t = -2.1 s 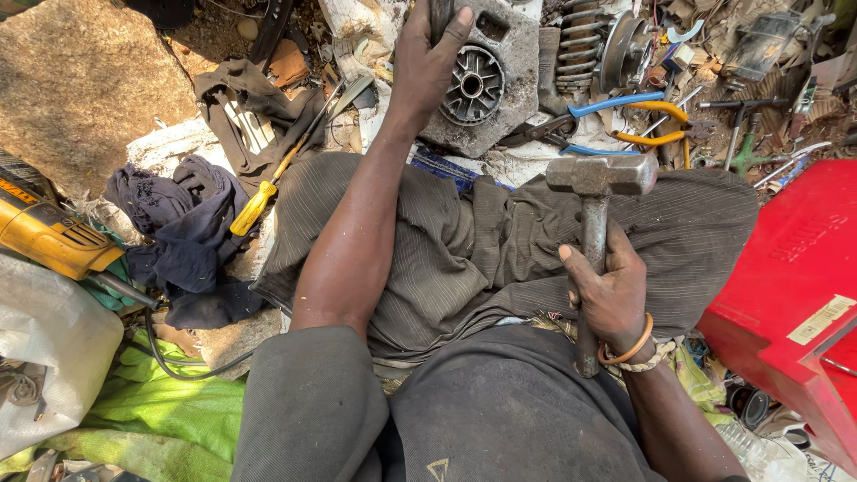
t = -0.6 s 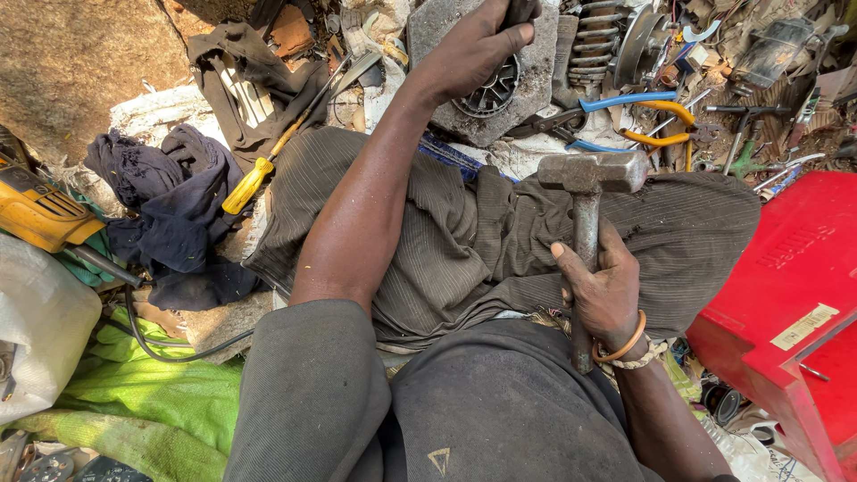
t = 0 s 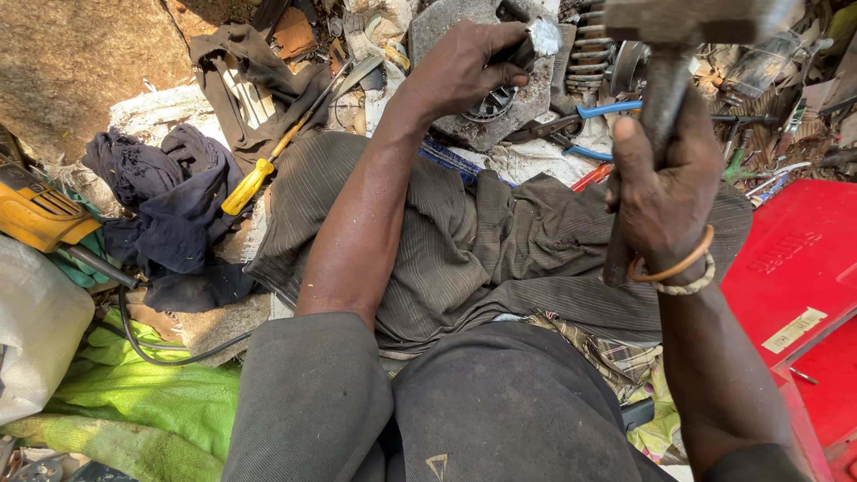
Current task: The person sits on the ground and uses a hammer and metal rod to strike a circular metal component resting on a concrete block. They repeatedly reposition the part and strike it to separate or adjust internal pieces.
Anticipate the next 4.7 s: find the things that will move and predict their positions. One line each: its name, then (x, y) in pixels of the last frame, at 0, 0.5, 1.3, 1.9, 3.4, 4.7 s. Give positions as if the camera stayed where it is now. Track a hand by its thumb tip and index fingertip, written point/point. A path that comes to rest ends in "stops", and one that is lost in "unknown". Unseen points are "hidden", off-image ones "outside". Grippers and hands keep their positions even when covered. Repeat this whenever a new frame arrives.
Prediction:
steel club hammer: (662, 100) (808, 127) (587, 232) (549, 214) (537, 213) (576, 201)
steel punch rod: (520, 51) (493, 26) (467, 35) (464, 19) (543, 48) (524, 61)
left hand: (528, 72)/(524, 53) (515, 59)/(500, 23) (484, 73)/(460, 47) (483, 25)/(463, 19) (563, 84)/(559, 49) (526, 89)/(540, 40)
right hand: (619, 127)/(637, 92) (725, 158)/(757, 115) (565, 242)/(572, 217) (533, 224)/(543, 201) (518, 221)/(529, 198) (562, 204)/(569, 192)

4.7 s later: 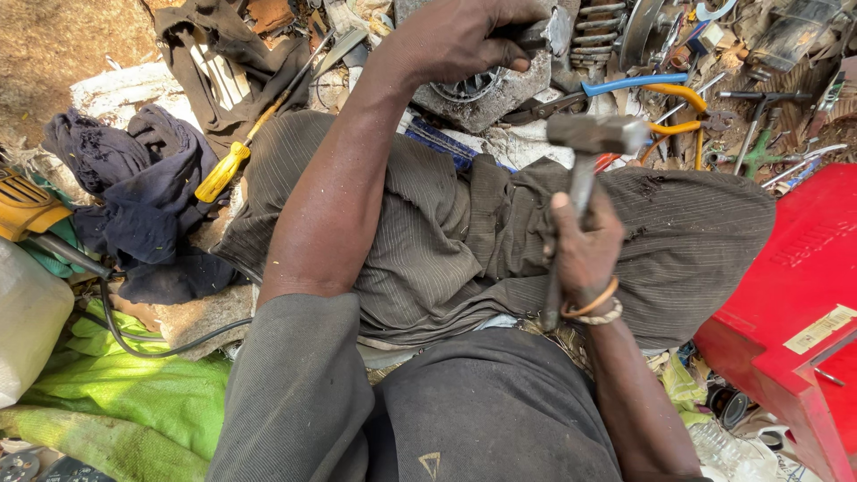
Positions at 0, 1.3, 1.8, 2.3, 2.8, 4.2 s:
steel club hammer: (580, 187) (633, 205) (577, 210) (571, 211) (569, 209) (727, 10)
steel punch rod: (528, 35) outside (475, 1) (501, 4) (491, 9) (523, 15)
left hand: (528, 65)/(545, 11) (479, 15)/outside (473, 6)/outside (535, 13)/(528, 7) (522, 12)/(514, 2) (530, 37)/(522, 7)
right hand: (565, 191)/(574, 178) (595, 213)/(611, 190) (556, 216)/(563, 203) (551, 214)/(559, 201) (548, 215)/(557, 203) (594, 64)/(612, 14)

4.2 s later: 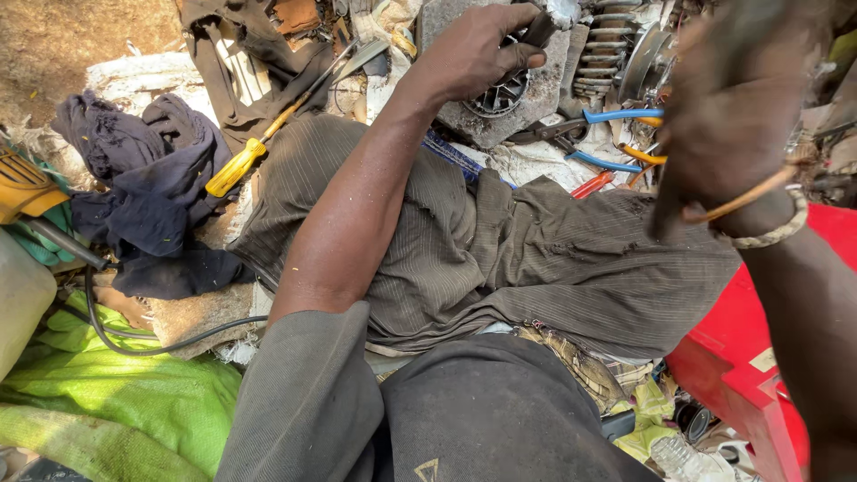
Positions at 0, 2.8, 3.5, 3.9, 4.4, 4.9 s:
steel club hammer: (730, 54) (815, 108) (611, 121) (574, 121) (787, 169) outside
steel punch rod: (533, 40) (511, 62) (510, 73) (515, 67) (520, 72) (520, 72)
left hand: (539, 61)/(532, 33) outside (527, 87)/(537, 52) (520, 88)/(529, 52) unknown
right hand: (609, 91)/(625, 47) (684, 115)/(713, 126) (563, 144)/(589, 140) (537, 139)/(558, 135) (566, 143)/(581, 139) (797, 184)/(836, 192)

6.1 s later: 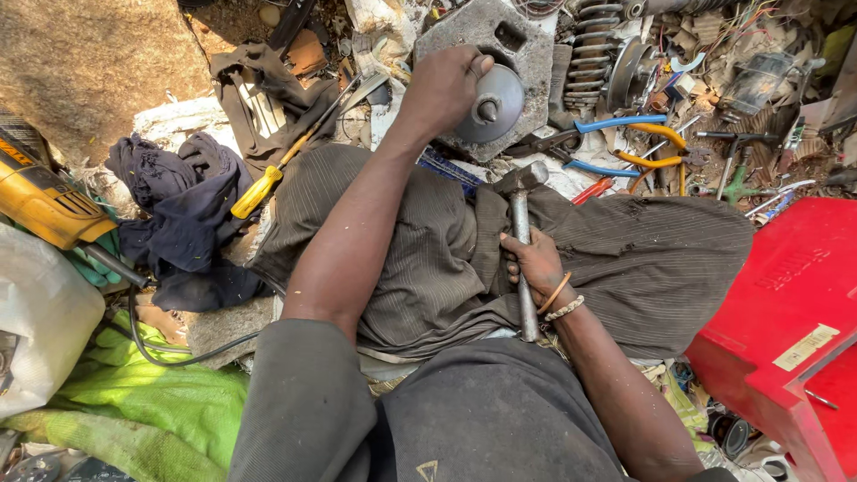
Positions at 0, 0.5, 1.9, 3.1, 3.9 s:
steel club hammer: (521, 228) (564, 188) (725, 101) (575, 191) (594, 182)
steel punch rod: (487, 110) (478, 81) (478, 81) (414, 111) (422, 124)
round finned metal pulley: (487, 103) (471, 87) (481, 76) (409, 112) (417, 126)
left hand: (489, 52)/(473, 65) (433, 15)/(424, 13) (478, 144)/(474, 38) (422, 102)/(377, 76) (386, 87)/(406, 82)
right hand: (501, 235)/(510, 239) (547, 202)/(546, 208) (639, 119)/(634, 131) (552, 204)/(550, 206) (524, 171)/(516, 181)

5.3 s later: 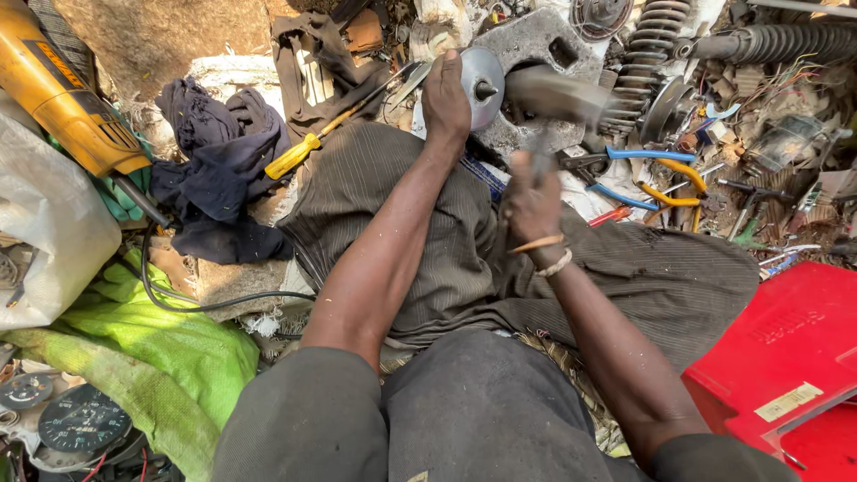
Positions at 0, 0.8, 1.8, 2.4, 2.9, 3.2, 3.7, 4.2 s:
steel club hammer: (538, 150) (553, 235) (568, 195) stops
steel punch rod: (479, 90) (460, 97) (482, 29) (494, 32) (504, 17) (542, 80) (605, 92) (574, 46)
round finned metal pulley: (473, 90) (535, 118) (548, 98) (538, 90) (541, 70) stops
left hand: (450, 49)/(458, 50) (540, 147)/(556, 131) (510, 48)/(493, 57) (524, 66)/(506, 60) (509, 32)/(497, 0) (541, 77)/(529, 37) (539, 121)/(527, 35) (520, 115)/(539, 31)
right hand: (524, 151)/(522, 170) (539, 227)/(539, 230) (593, 92)/(552, 89) (595, 86)/(551, 83) (509, 108)/(550, 57) (537, 147)/(532, 80) (630, 61)/(626, 57) (571, 29)/(599, 8)

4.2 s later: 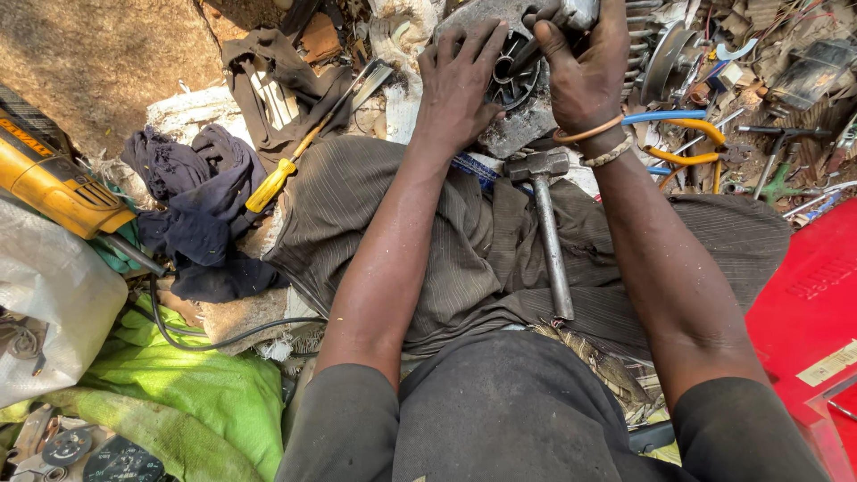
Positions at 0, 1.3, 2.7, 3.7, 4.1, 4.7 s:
steel club hammer: (546, 214) (546, 214) (546, 214) (535, 224) (716, 159) (803, 128)
steel punch rod: (538, 46) (541, 45) (562, 53) (541, 55) (545, 61) (544, 65)
round finned metal pulley: (508, 71) hidden (524, 80) hidden hidden hidden
left hand: (499, 117)/(501, 25) (559, 78)/(530, 55) (537, 125)/(535, 52) (556, 58)/(540, 38) (563, 63)/(547, 41) (563, 64)/(545, 46)
right hand: (532, 27)/outside (534, 59)/(538, 6) (568, 33)/outside (526, 226)/(547, 204) (667, 212)/(727, 162) (673, 106)/(734, 56)

